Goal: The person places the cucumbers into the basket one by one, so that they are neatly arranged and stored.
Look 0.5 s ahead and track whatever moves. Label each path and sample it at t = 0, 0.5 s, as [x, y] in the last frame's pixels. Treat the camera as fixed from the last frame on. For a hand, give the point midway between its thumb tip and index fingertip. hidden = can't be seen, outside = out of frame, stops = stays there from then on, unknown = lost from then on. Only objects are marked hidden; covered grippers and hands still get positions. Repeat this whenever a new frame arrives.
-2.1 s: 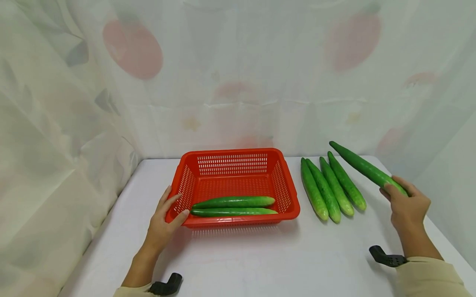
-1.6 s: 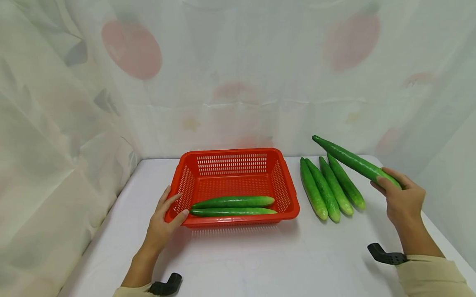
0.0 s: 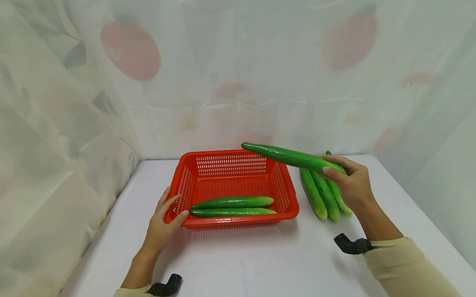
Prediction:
green cucumber: [294, 158] [270, 164]
right hand: [319, 163] [295, 166]

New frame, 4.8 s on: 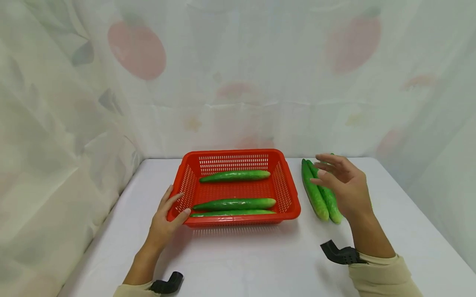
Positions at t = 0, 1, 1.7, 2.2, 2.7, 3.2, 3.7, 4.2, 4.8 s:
green cucumber: [349, 182] [349, 182] [349, 182] [348, 182] [352, 183] [356, 184] [359, 177] [355, 165] [339, 156]
right hand: [316, 165] [380, 168] [371, 181] [358, 193] [364, 194] [370, 195] [374, 187] [375, 176] [368, 168]

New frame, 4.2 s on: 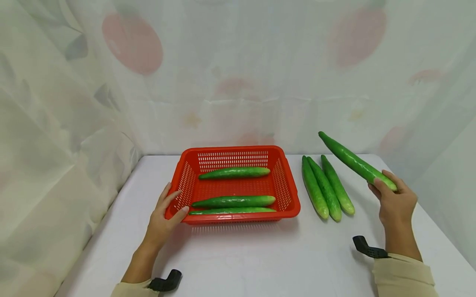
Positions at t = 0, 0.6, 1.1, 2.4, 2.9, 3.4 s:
green cucumber: [356, 163] [341, 154] [312, 152] [249, 174] [240, 182] [238, 187]
right hand: [376, 174] [370, 165] [342, 161] [272, 170] [256, 175] [253, 178]

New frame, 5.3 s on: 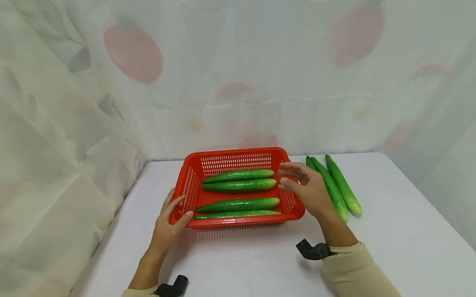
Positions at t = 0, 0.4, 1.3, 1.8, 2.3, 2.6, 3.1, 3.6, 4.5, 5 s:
green cucumber: [343, 185] [343, 185] [343, 185] [343, 185] [343, 185] [343, 185] [343, 185] [340, 179] [347, 173] [347, 166]
right hand: [277, 174] [289, 169] [332, 161] [350, 161] [351, 168] [347, 177] [344, 185] [347, 185] [354, 181] [355, 176]

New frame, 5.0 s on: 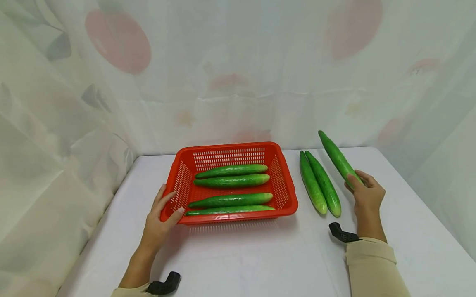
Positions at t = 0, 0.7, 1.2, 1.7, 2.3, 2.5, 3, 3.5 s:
green cucumber: [341, 162] [330, 153] [321, 150] [310, 151] [295, 156] [289, 159] [269, 167] [253, 175]
right hand: [348, 172] [341, 164] [333, 162] [325, 163] [311, 166] [306, 168] [286, 172] [270, 177]

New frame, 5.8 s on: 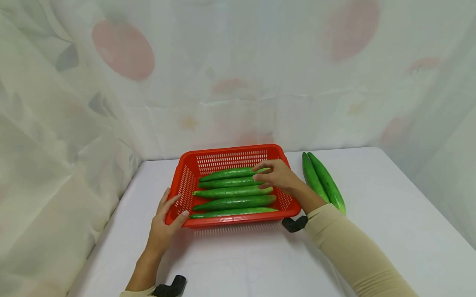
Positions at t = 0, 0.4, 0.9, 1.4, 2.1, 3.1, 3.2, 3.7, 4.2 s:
right hand: [248, 176] [251, 175] [262, 170] [290, 161] [327, 164] [335, 174] [335, 176] [332, 185] [330, 191]

